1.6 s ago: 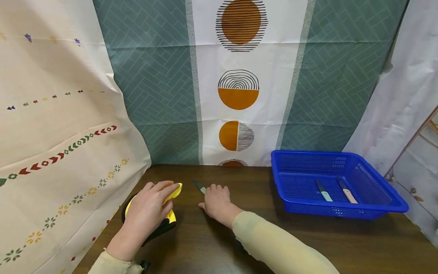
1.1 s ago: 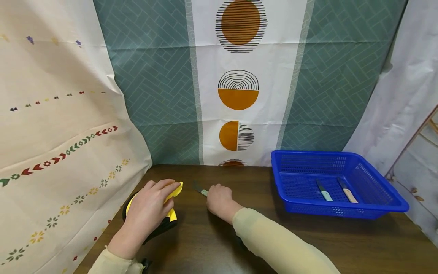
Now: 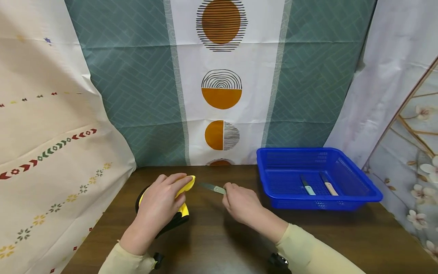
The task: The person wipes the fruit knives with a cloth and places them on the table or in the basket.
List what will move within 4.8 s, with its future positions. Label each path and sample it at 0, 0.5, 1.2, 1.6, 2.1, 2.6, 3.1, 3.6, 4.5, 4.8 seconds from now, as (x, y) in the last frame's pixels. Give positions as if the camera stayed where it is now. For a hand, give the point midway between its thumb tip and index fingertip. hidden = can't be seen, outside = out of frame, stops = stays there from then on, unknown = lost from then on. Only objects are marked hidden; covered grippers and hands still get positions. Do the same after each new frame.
yellow cloth with black edge: (178, 197) (196, 191) (213, 191) (216, 193) (213, 191) (206, 186) (199, 184) (213, 191) (214, 192) (210, 188)
fruit knife with pale green handle: (218, 190) (234, 186) (241, 186) stops
left hand: (184, 185) (202, 180) (222, 182) (225, 185) (222, 183) (213, 179) (207, 175) (221, 182) (222, 183) (217, 181)
right hand: (225, 195) (239, 191) (243, 191) stops

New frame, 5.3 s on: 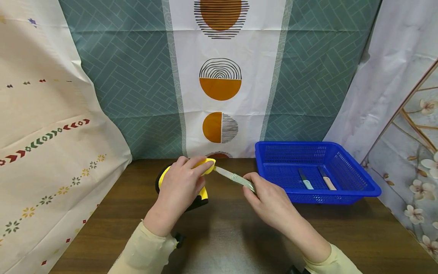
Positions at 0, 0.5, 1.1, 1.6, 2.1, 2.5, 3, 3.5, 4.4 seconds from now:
yellow cloth with black edge: (198, 179) (202, 180) (213, 187) (204, 183) (195, 177) (196, 177) (200, 179) (209, 183) (215, 190)
left hand: (206, 170) (210, 171) (223, 179) (213, 174) (203, 169) (203, 168) (207, 170) (217, 175) (225, 181)

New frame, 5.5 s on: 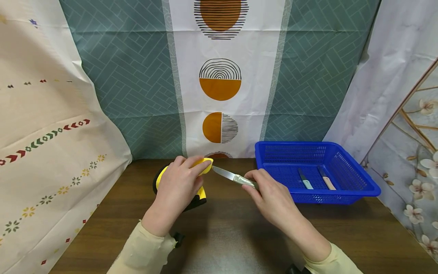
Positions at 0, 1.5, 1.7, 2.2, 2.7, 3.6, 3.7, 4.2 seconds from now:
yellow cloth with black edge: (196, 179) (207, 184) (204, 182) (198, 179) (214, 188) (207, 184) (204, 182) (196, 179)
left hand: (204, 170) (216, 176) (212, 174) (204, 170) (224, 180) (216, 176) (213, 174) (204, 170)

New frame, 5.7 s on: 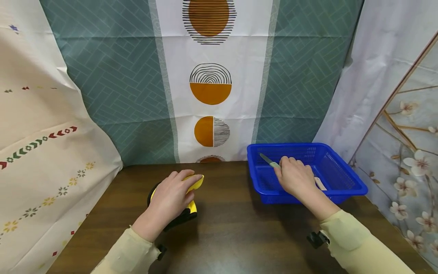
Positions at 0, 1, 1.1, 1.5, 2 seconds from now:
yellow cloth with black edge: (188, 195) (189, 197) (189, 199) (190, 203) (191, 209)
fruit knife with pale green handle: (274, 164) (271, 167) (271, 169) (268, 174) (266, 181)
left hand: (194, 184) (195, 188) (195, 189) (197, 194) (199, 203)
right hand: (277, 169) (276, 171) (275, 172) (271, 181) (268, 187)

